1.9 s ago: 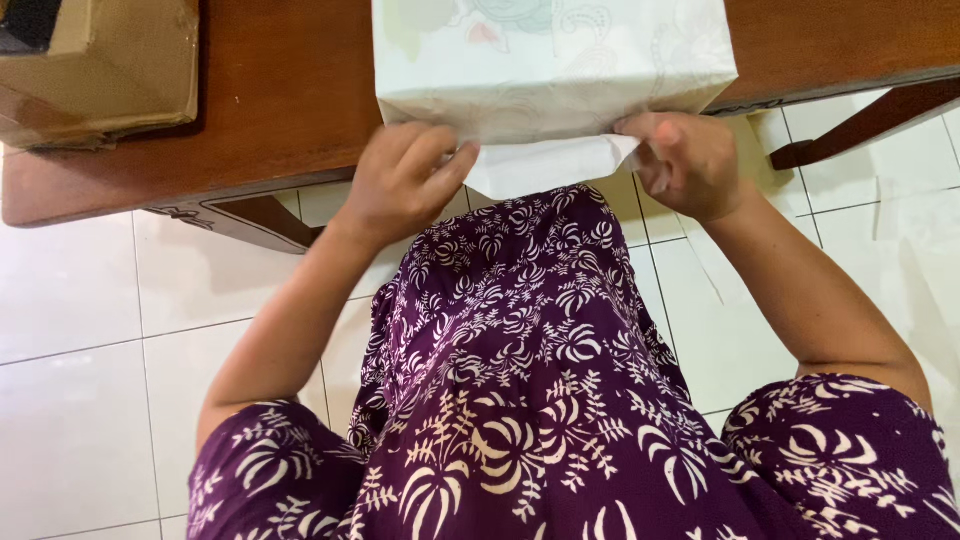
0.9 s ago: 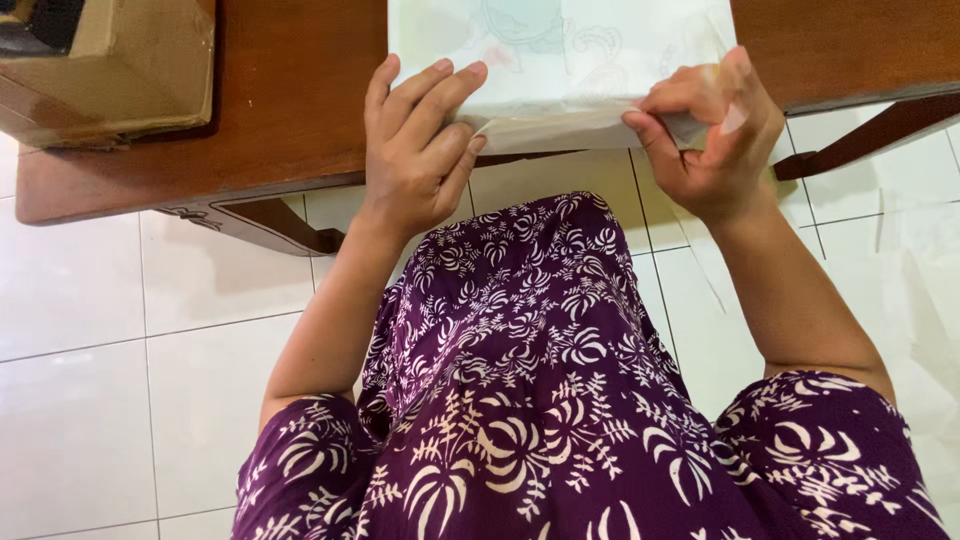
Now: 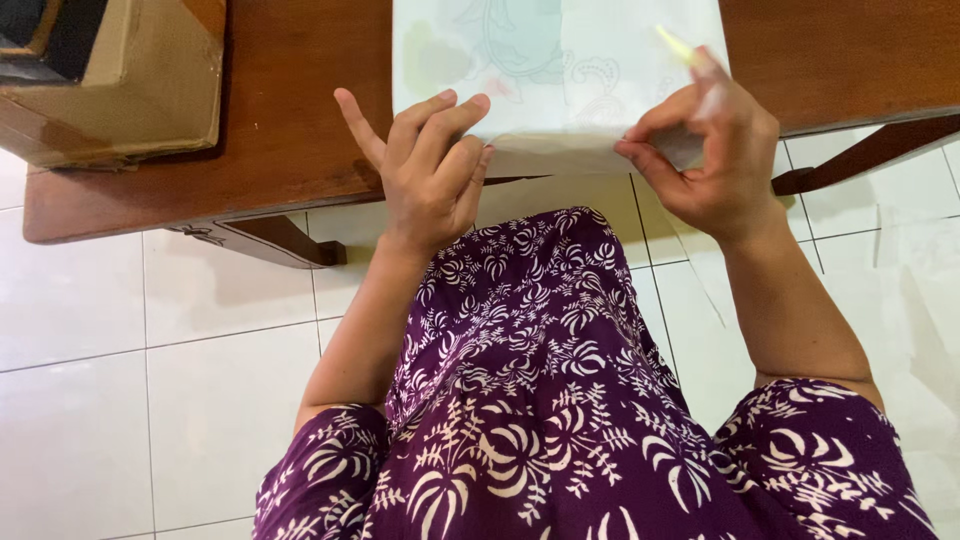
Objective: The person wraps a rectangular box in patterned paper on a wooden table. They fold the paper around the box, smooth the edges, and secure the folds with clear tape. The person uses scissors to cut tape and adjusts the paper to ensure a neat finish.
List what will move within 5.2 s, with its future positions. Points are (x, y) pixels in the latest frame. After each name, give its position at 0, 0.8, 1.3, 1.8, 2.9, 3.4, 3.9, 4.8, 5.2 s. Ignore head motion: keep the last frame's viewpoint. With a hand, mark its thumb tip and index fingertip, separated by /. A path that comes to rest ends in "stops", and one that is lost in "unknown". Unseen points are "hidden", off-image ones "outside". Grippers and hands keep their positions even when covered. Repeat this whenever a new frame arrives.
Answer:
box wrapped in patterned paper: (561, 75) (563, 71) (557, 63) (530, 54) (517, 48) (515, 50) (514, 54) (526, 43) (533, 42)
piece of clear tape: (693, 72) hidden hidden hidden (531, 110) (523, 108) (523, 111) hidden hidden
left hand: (487, 141)/(469, 160) (486, 150)/(486, 149) (560, 185)/(565, 148) (549, 157)/(541, 116) (484, 144)/(520, 118) (513, 153)/(516, 133) (520, 112)/(517, 98) (527, 123)/(515, 84) (520, 129)/(518, 79)
right hand: (616, 144)/(694, 54) (626, 117)/outside (623, 120)/outside (611, 79)/outside (536, 93)/(553, 76) (534, 98)/(555, 79) (536, 100)/(561, 78) (540, 121)/(546, 69) (548, 123)/(558, 65)

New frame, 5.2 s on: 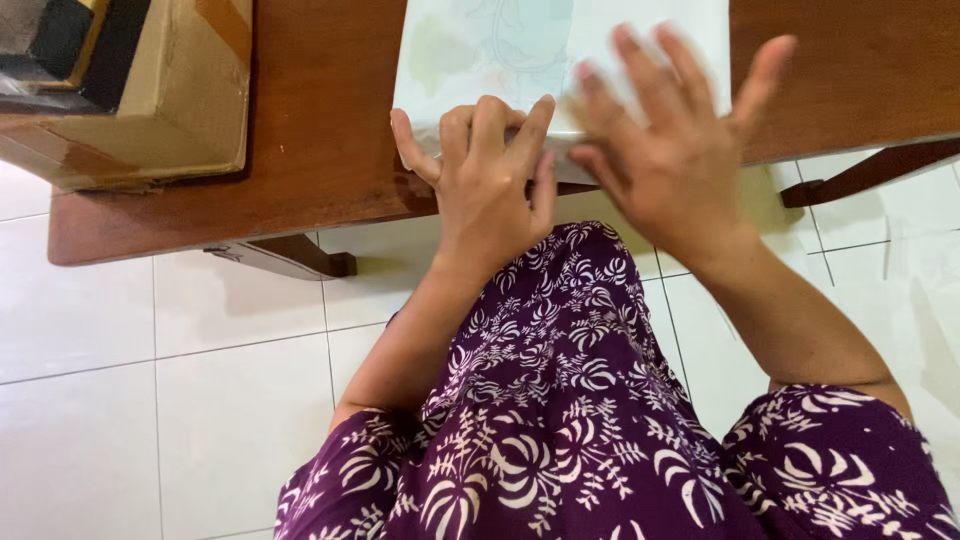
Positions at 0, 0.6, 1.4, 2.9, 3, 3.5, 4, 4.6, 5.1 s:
box wrapped in patterned paper: (562, 72) (562, 39) outside hidden hidden hidden hidden hidden hidden
left hand: (547, 155)/(547, 107) (519, 134)/(494, 70) (457, 1)/outside unknown
right hand: (577, 152)/(587, 94) (600, 149)/(603, 88) outside unknown

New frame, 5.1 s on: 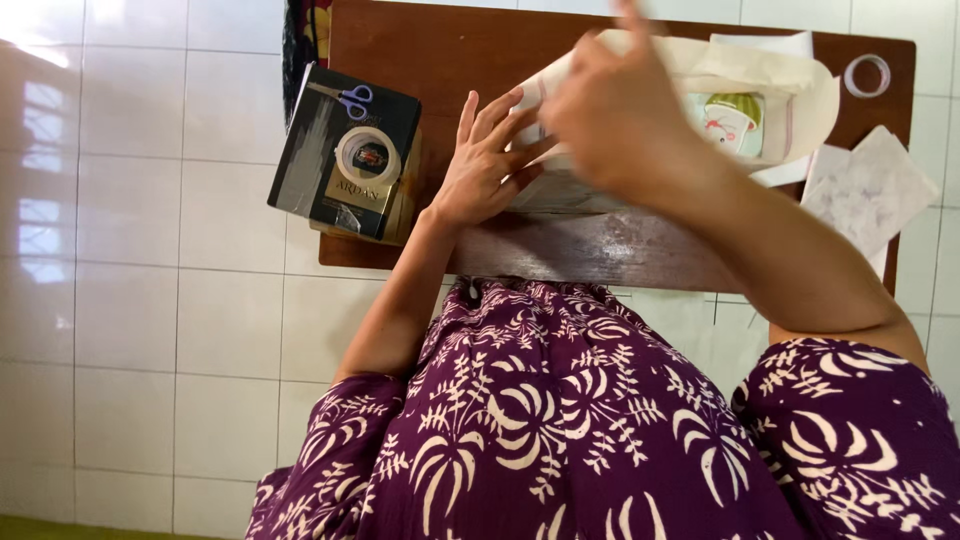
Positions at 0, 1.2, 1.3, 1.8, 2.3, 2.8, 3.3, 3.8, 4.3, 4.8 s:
box wrapped in patterned paper: (667, 127) (638, 155) (646, 149) (645, 146) (662, 137) (663, 135) (663, 130) (652, 137) (631, 134) (630, 138)
left hand: (539, 173)/(553, 150) (530, 129)/(521, 114) (528, 118)/(511, 91) (531, 99)/(538, 99) (529, 102)/(537, 98) (528, 98)/(534, 92) (540, 96)/(535, 94) (532, 101)/(518, 86) (529, 100)/(527, 94) (524, 123)/(542, 111)
right hand: (563, 129)/(570, 129) (547, 107)/(564, 92) (548, 105)/(566, 90) (541, 106)/(559, 84) (610, 51)/(612, 44) (630, 42)/(634, 37) (756, 192)/(803, 114) (775, 80)/(766, 76) (693, 210)/(734, 144) (692, 188)/(693, 159)

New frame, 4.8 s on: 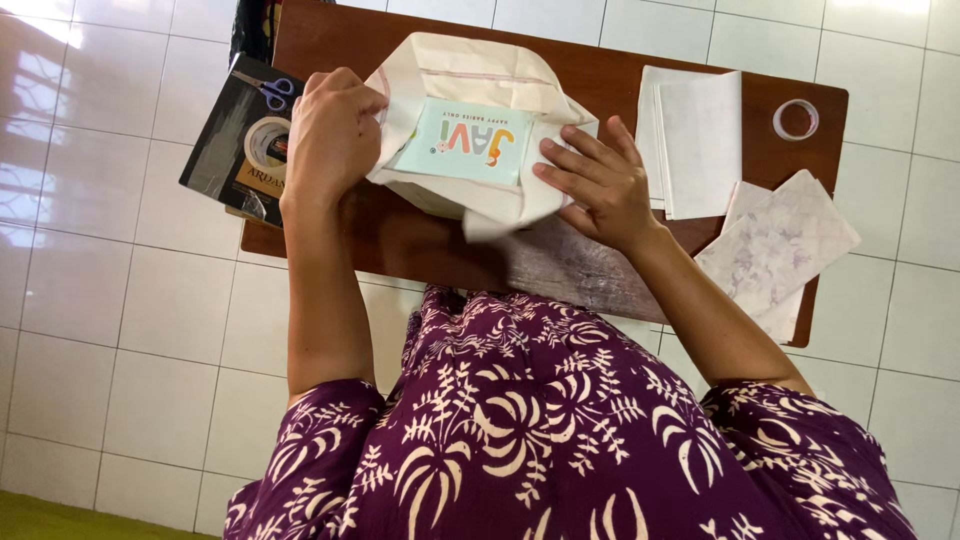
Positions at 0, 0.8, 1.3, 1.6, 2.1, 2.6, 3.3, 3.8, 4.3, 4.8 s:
box wrapped in patterned paper: (473, 143) (471, 136) (483, 158) (480, 161) (455, 170) (461, 164) stops
left hand: (361, 116)/(384, 106) (459, 212)/(447, 125) (449, 227)/(449, 133) (469, 211)/(447, 131) (567, 245)/(547, 216) (593, 223)/(573, 202) (582, 213)/(550, 188) (575, 214)/(552, 184) (591, 215)/(565, 167) (573, 216)/(562, 169)
right hand: (542, 199)/(537, 170) (533, 184)/(510, 177) (604, 168)/(624, 70) (566, 193)/(562, 89) (540, 196)/(535, 134) (533, 161)/(527, 111) (534, 105)/(515, 94) (531, 147)/(534, 141) (544, 142)/(576, 144) (571, 62)/(562, 65)

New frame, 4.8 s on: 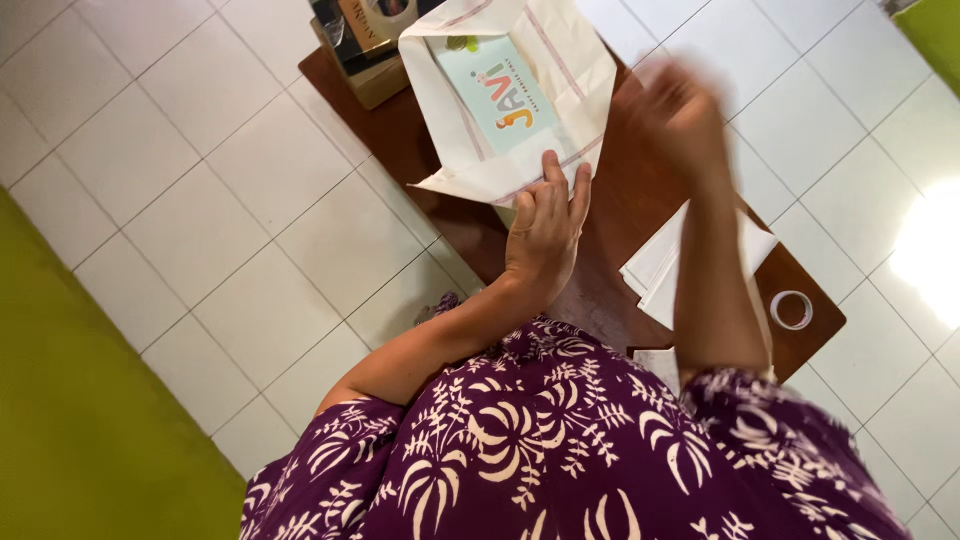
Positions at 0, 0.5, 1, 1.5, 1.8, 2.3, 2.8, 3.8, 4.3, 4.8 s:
box wrapped in patterned paper: (507, 98) (508, 101) (509, 101) (508, 127) (514, 105) (524, 96) (515, 92) (500, 101) (525, 133) (516, 115)
left hand: (560, 211)/(578, 164) (536, 204)/(558, 167) (510, 187)/(508, 172) (468, 52)/(481, 47) outside (429, 51)/(440, 43) (430, 46)/(434, 37) (457, 43)/(444, 39) outside/(483, 4) (474, 7)/(486, 1)
right hand: (644, 81)/(636, 80) (582, 210)/(581, 163) (576, 210)/(571, 172) (516, 213)/(540, 186) (524, 204)/(541, 186) (532, 212)/(529, 194) (523, 183)/(534, 180) (525, 164)/(574, 173) (536, 189)/(598, 180) (537, 179)/(583, 173)

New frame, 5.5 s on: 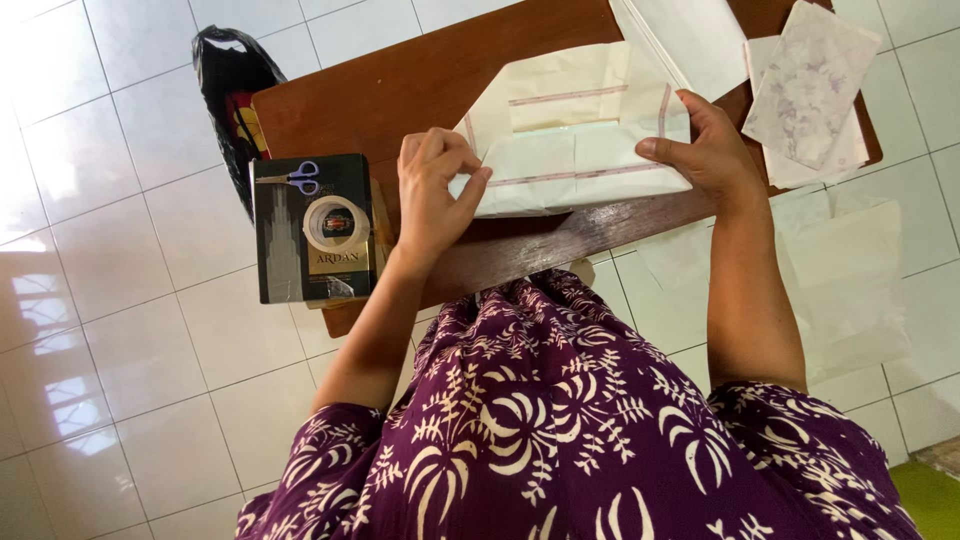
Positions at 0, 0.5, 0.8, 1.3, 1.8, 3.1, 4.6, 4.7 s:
box wrapped in patterned paper: (570, 143) (568, 147) (560, 137) (553, 134) (537, 146) (551, 138) (691, 134) (692, 137)
left hand: (483, 174)/(473, 173) (489, 188)/(495, 154) (553, 190)/(491, 147) (575, 157)/(517, 132) (586, 139)/(520, 116) (541, 143)/(538, 120) (681, 126)/(689, 97) (675, 127)/(668, 89)
right hand: (640, 146)/(645, 101) (641, 148)/(643, 110) (635, 149)/(639, 112) (625, 157)/(623, 128) (622, 149)/(590, 95) (638, 231)/(585, 160) (701, 71)/(667, 59) (705, 70)/(675, 56)

